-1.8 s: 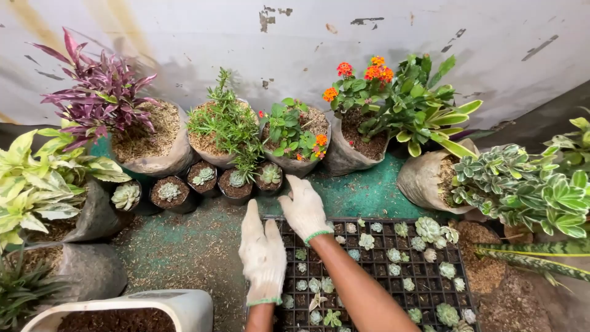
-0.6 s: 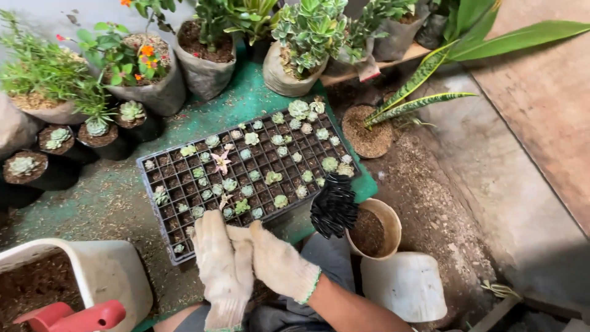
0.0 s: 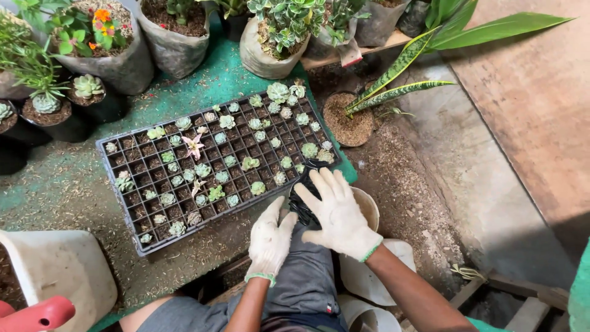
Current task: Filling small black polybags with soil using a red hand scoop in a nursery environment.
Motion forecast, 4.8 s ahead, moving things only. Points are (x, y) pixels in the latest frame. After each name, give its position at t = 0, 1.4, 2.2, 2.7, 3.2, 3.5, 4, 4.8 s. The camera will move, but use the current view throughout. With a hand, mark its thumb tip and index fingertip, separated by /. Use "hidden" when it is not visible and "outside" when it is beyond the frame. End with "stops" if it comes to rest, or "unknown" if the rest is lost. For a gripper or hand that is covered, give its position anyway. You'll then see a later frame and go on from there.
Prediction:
red hand scoop: (18, 320) (18, 320) (18, 320) (18, 320) (18, 320) (18, 320) (4, 319) outside
small black polybag: hidden (250, 233) (226, 240) (222, 239) (177, 280) outside outside outside
left hand: (292, 215)/(281, 197) (238, 235)/(242, 232) (219, 258)/(221, 251) (216, 261)/(208, 246) (180, 326)/(168, 276) outside outside outside
right hand: (304, 238)/(297, 187) (252, 236)/(257, 197) (222, 248)/(238, 207) (245, 245)/(231, 214) (196, 273)/(155, 255) (17, 326)/outside outside/(21, 311) outside

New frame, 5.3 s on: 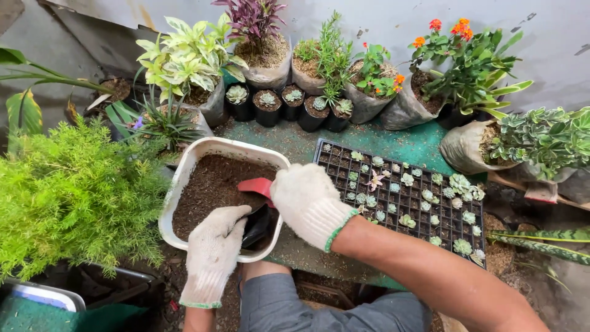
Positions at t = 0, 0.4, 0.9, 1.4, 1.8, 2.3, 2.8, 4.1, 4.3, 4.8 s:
red hand scoop: (260, 186) (264, 190) (256, 193) (256, 189) (289, 186) (291, 221) (271, 221) (271, 200) (270, 200) (267, 197)
small black polybag: (257, 227) (256, 229) (251, 227) (246, 225) (246, 220) (242, 222) (248, 231) stops
left hand: (240, 223)/(249, 209) (246, 222)/(252, 214) (241, 217)/(244, 207) (228, 221)/(232, 205) (225, 214)/(228, 202) (225, 210)/(228, 200) (225, 210)/(229, 198) (230, 219)/(241, 207) stops
right hand: (295, 197)/(288, 197) (293, 205)/(285, 207) (275, 209)/(277, 200) (277, 212)/(272, 197) (316, 212)/(303, 192) (321, 245)/(311, 217) (319, 249)/(297, 223) (282, 198)/(293, 204) (272, 205)/(275, 217) (288, 207)/(293, 207)

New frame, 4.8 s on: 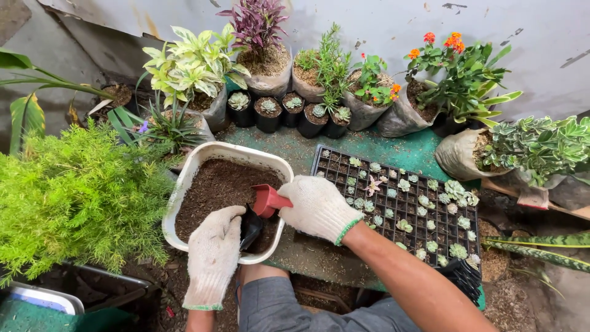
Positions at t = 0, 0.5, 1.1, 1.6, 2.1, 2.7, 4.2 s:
red hand scoop: (268, 200) (265, 200) (262, 192) (293, 196) (285, 226) (278, 204) (270, 192)
left hand: (234, 221)/(243, 210) (232, 221)/(241, 209) (230, 222)/(236, 207) (224, 214)/(230, 204) (225, 212)/(230, 202) (227, 214)/(236, 204) (237, 221)/(244, 209)
right hand: (290, 210)/(294, 210) (282, 216)/(284, 209) (289, 216)/(284, 207) (331, 222)/(323, 201) (318, 252)/(310, 227) (318, 241)/(315, 218) (282, 199)/(295, 204)

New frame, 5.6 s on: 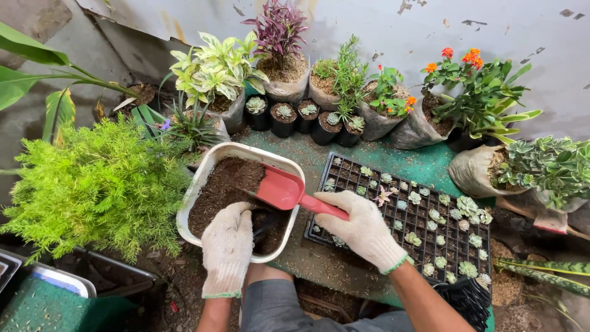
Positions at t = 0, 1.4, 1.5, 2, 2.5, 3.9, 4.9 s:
red hand scoop: (289, 193) (272, 193) (274, 190) (279, 188) (279, 188) (257, 189) (267, 198)
left hand: (244, 215)/(250, 207) (244, 214)/(255, 208) (244, 214)/(254, 208) (240, 211)/(250, 206) (234, 215)/(242, 204) (249, 223)/(257, 212) (253, 223)/(259, 215)
right hand: (320, 217)/(315, 197) (295, 202)/(299, 196) (302, 195)/(302, 178) (297, 226)/(262, 218) (281, 231)/(277, 232) (291, 204)/(284, 200) (292, 219)/(285, 210)

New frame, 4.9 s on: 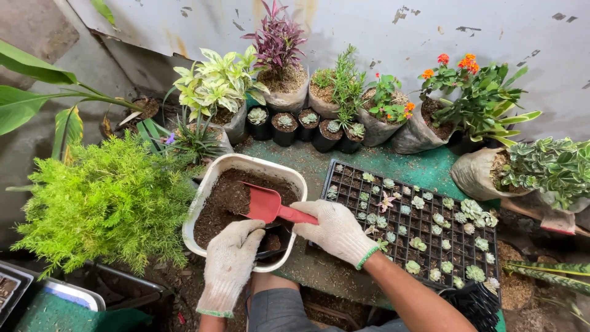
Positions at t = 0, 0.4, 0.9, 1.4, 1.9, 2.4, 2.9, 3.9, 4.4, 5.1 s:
red hand scoop: (271, 207) (298, 200) (312, 230) (299, 234) (280, 197) (284, 192) stops
small black polybag: (270, 243) (270, 235) (264, 244) (269, 238) (269, 237) (267, 233) (261, 230) (373, 282) (383, 283) (381, 281)
left hand: (258, 232)/(263, 224) (252, 226)/(258, 220) (247, 221)/(253, 216) (248, 221)/(254, 214) (249, 224)/(254, 216) (247, 222)/(257, 218) (241, 218)/(246, 210) (363, 269)/(366, 261) (381, 278)/(366, 273) (370, 272)/(368, 265)
right hand: (297, 227)/(289, 218) (327, 224)/(315, 207) (345, 250)/(336, 228) (333, 260)/(332, 240) (309, 213)/(311, 204) (288, 232)/(273, 219) (276, 233)/(280, 232) (379, 289)/(377, 285) (387, 300)/(383, 296) (390, 291)/(389, 292)

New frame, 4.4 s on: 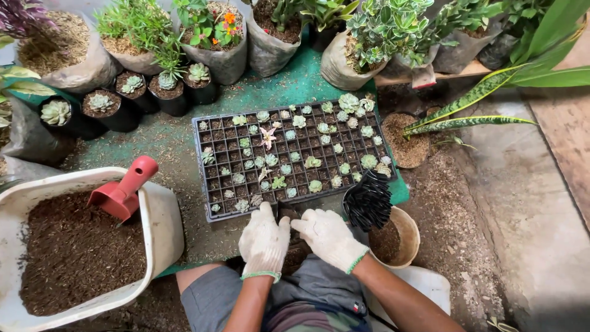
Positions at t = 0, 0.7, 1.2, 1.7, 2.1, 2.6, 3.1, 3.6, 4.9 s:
red hand scoop: (121, 194) (121, 194) (121, 194) (121, 194) (121, 194) (121, 194) (121, 194) (121, 194) (117, 251)
small black polybag: (289, 219) (288, 217) (284, 216) (286, 216) (286, 215) (284, 221) (286, 216) (259, 229) (259, 229)
left hand: (284, 217)/(271, 219) (273, 217)/(271, 210) (279, 221)/(269, 207) (273, 217)/(271, 209) (273, 213)/(272, 208) (270, 236)/(271, 215) (286, 231)/(283, 228) (244, 239)/(239, 226) (81, 255)/(81, 240)
right hand: (300, 231)/(297, 228) (302, 220)/(302, 221) (292, 222)/(286, 215) (301, 213)/(293, 194) (292, 204)/(296, 200) (310, 219)/(297, 207) (299, 226)/(293, 223) (264, 215)/(259, 185) (138, 246)/(149, 243)

